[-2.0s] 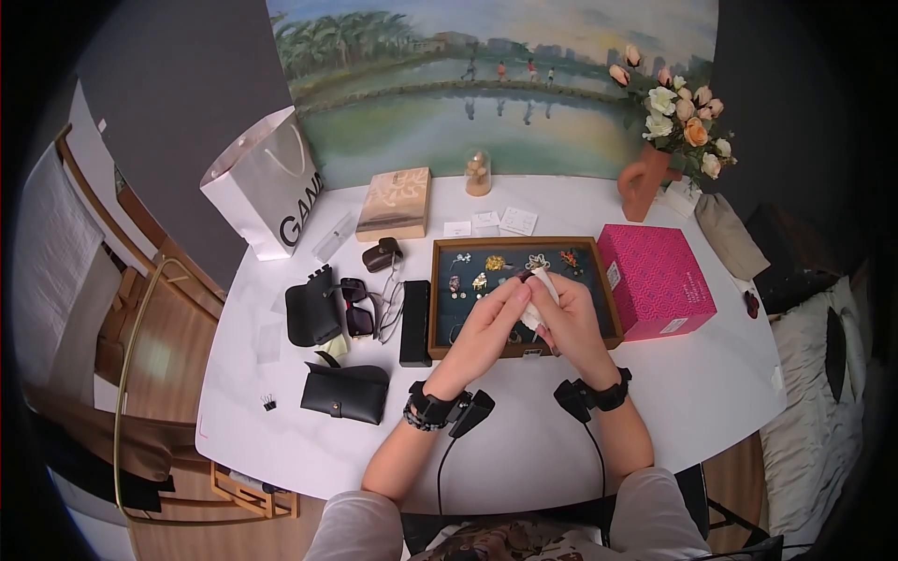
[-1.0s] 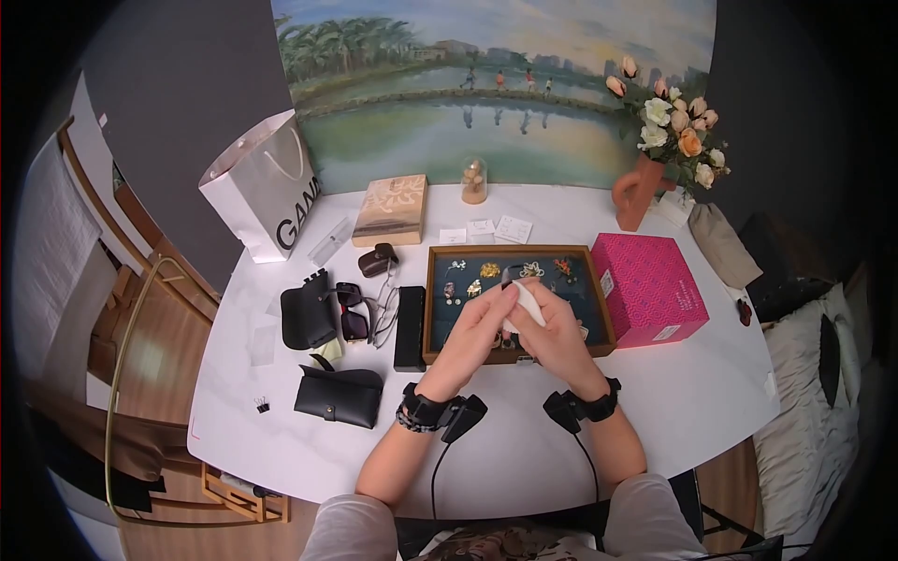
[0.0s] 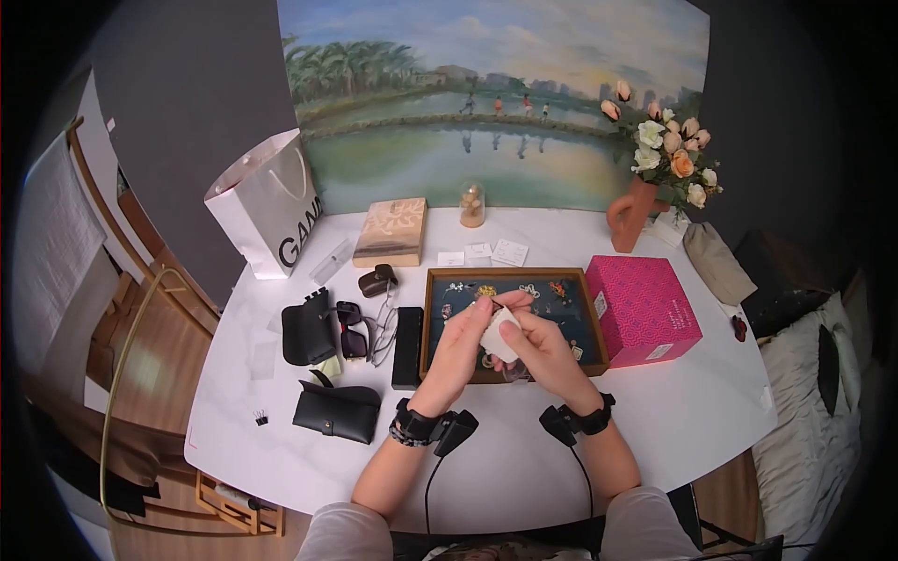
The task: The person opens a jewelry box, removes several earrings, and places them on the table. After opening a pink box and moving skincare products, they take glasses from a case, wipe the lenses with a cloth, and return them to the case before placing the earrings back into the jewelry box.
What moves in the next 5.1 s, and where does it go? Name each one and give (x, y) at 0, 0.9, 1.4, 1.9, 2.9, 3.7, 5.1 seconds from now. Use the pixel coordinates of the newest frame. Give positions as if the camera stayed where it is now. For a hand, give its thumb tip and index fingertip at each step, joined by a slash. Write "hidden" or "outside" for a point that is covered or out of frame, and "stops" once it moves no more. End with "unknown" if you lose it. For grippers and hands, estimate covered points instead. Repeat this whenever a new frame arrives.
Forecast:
thin-framed eyeglasses: (502, 330) (506, 305) (505, 307) (502, 300) (490, 312) (473, 300) (476, 285)
white cleaning cloth: (501, 335) (515, 320) (507, 329) (503, 325) (497, 320) (493, 324) (497, 313)
left hand: (484, 295)/(521, 297) (497, 308)/(511, 301) (493, 305)/(514, 309) (482, 293)/(502, 294) (483, 294)/(505, 296) (497, 314)/(456, 266) (496, 303)/(517, 304)
right hand: (506, 323)/(491, 333) (515, 310)/(508, 317) (501, 321)/(492, 313) (498, 322)/(494, 312) (512, 312)/(508, 303) (514, 315)/(512, 304) (509, 314)/(502, 315)

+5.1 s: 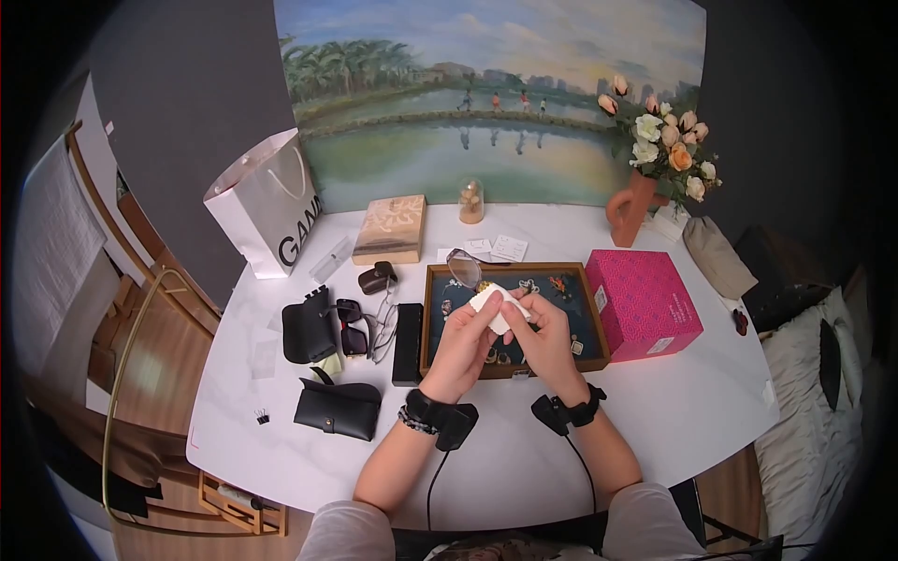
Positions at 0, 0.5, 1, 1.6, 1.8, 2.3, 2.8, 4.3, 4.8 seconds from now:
thin-framed eyeglasses: (474, 279) (473, 272) (476, 270) (475, 276) (486, 272) (481, 273) (478, 273) (463, 300) (491, 281)
white cleaning cloth: (495, 307) (495, 307) (495, 304) (497, 310) (506, 306) (508, 308) (498, 311) (500, 320) (532, 292)
left hand: (494, 297)/(515, 298) (488, 298)/(505, 299) (493, 296)/(507, 296) (498, 303)/(510, 303) (500, 299)/(514, 298) (493, 294)/(508, 281) (487, 289)/(505, 273) (435, 283)/(462, 274) (517, 313)/(513, 276)
right hand: (508, 308)/(501, 309) (501, 313)/(504, 323) (505, 311)/(502, 313) (506, 310)/(502, 323) (513, 305)/(508, 315) (513, 304)/(507, 302) (499, 320)/(491, 302) (508, 304)/(511, 320) (535, 288)/(533, 285)

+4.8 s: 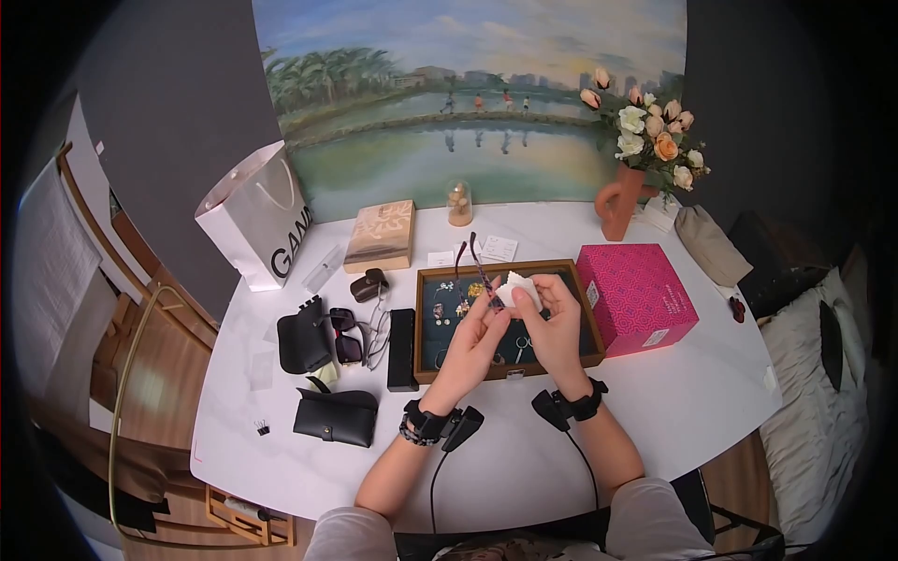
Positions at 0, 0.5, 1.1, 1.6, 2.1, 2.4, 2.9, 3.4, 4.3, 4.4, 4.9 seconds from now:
thin-framed eyeglasses: (477, 283) (473, 281) (480, 282) (468, 294) (459, 285) (463, 280) (460, 297) (447, 295) (456, 300) stops
white cleaning cloth: (519, 292) (494, 305) (511, 302) (489, 307) (486, 317) (484, 322) (503, 311) (478, 320) (480, 329) (476, 336) (488, 326)
left hand: (505, 313)/(499, 277) (499, 320)/(489, 277) (494, 308)/(498, 291) (468, 290)/(486, 289) (466, 289)/(486, 285) (470, 289)/(483, 278) (469, 292)/(487, 300) (447, 284)/(468, 288) (443, 285)/(458, 279) (438, 285)/(454, 277) (465, 293)/(484, 287)
right hand: (522, 288)/(520, 284) (501, 303)/(493, 301) (502, 307)/(500, 303) (496, 306)/(497, 305) (481, 322)/(485, 316) (478, 324)/(473, 325) (492, 308)/(489, 312) (485, 318)/(488, 323) (485, 323)/(489, 328) (480, 333)/(484, 339) (487, 323)/(483, 323)

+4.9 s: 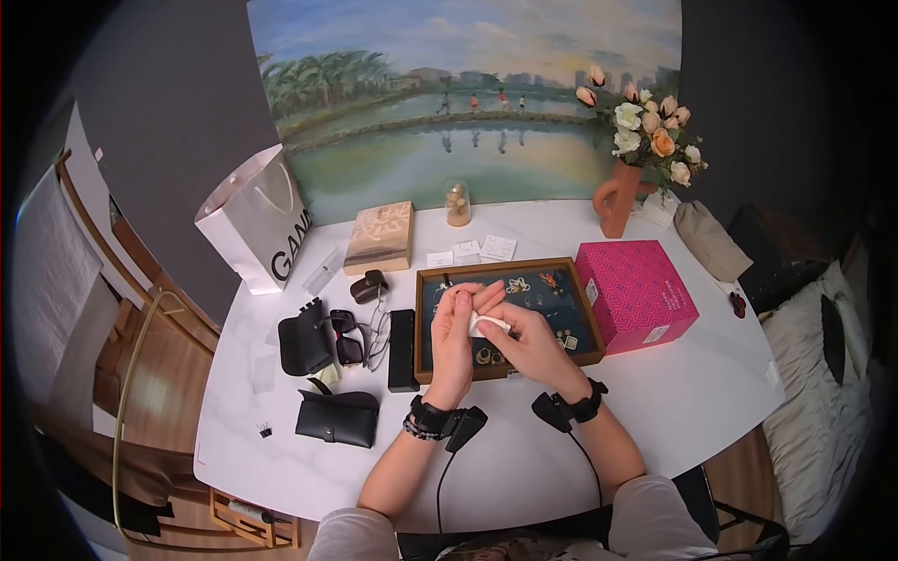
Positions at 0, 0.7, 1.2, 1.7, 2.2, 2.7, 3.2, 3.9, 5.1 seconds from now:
thin-framed eyeglasses: (457, 297) (469, 307) (479, 306) (479, 308) (482, 317) (479, 287) (544, 293) (542, 306) (540, 301)
white cleaning cloth: (485, 325) (496, 306) (500, 304) (494, 307) (455, 296) (472, 293) (524, 327) (528, 325) (530, 332)
left hand: (462, 293)/(481, 286) (481, 298)/(506, 291) (488, 302)/(509, 287) (488, 302)/(508, 293) (447, 288)/(465, 289) (472, 292)/(489, 284) (525, 334)/(535, 313) (524, 335)/(534, 313) (514, 333)/(534, 331)
right hand: (484, 322)/(481, 322) (495, 309)/(488, 308) (500, 306)/(495, 308) (499, 308)/(489, 306) (495, 327)/(493, 328) (504, 306)/(500, 303) (565, 268)/(548, 265) (575, 262)/(548, 256) (535, 280)/(541, 302)

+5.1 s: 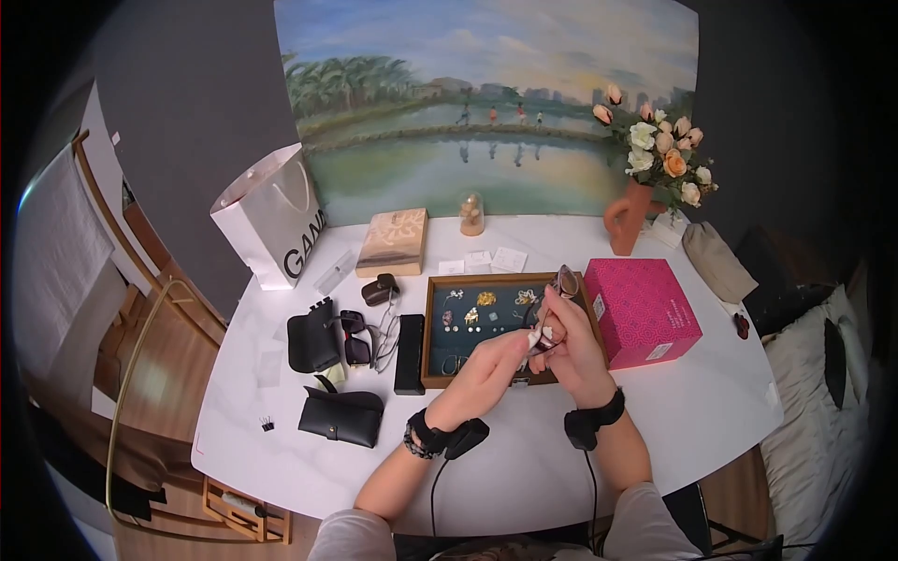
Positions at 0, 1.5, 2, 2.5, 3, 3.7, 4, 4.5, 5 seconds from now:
white cleaning cloth: (539, 341) (537, 334) (535, 347) (539, 342) (537, 353) (531, 361) (534, 362) stops
left hand: (524, 340)/(543, 340) (524, 332)/(527, 327) (529, 340)/(535, 343) (528, 335)/(532, 338) (532, 338)/(541, 333) (538, 345)/(546, 342) (536, 342)/(544, 340) (533, 341)/(538, 354) (540, 348)/(547, 358)
right hand: (547, 291)/(551, 313) (560, 282)/(557, 299) (562, 285)/(562, 305) (566, 283)/(562, 300) (565, 281)/(562, 301) (556, 286)/(555, 305) (555, 291)/(554, 307) (556, 286)/(553, 304) (552, 292)/(552, 312)

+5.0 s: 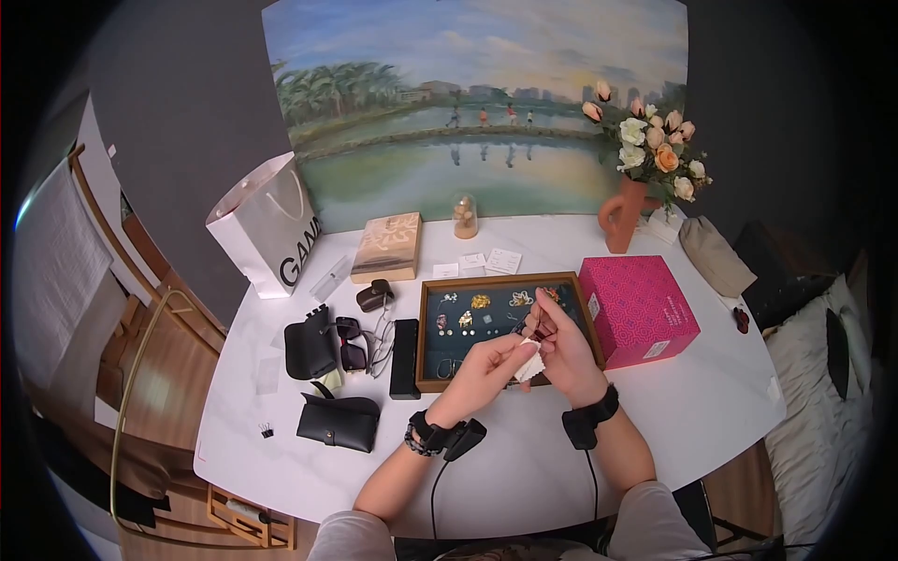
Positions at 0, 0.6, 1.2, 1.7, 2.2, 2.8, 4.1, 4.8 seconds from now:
thin-framed eyeglasses: (535, 327) (530, 327) (535, 327) (546, 322) (547, 325) (537, 326) (540, 318) (551, 304)
left hand: (530, 351)/(538, 361) (526, 350)/(531, 360) (527, 353)/(531, 367) (526, 347)/(540, 351) (531, 351)/(542, 356) (531, 350)/(543, 355) (532, 359)/(544, 367) (517, 337)/(535, 341)
right hand: (541, 294)/(542, 314) (541, 291)/(542, 313) (550, 287)/(546, 306) (562, 282)/(561, 300) (560, 282)/(561, 306) (541, 295)/(543, 318) (569, 280)/(568, 315) (539, 297)/(513, 317)

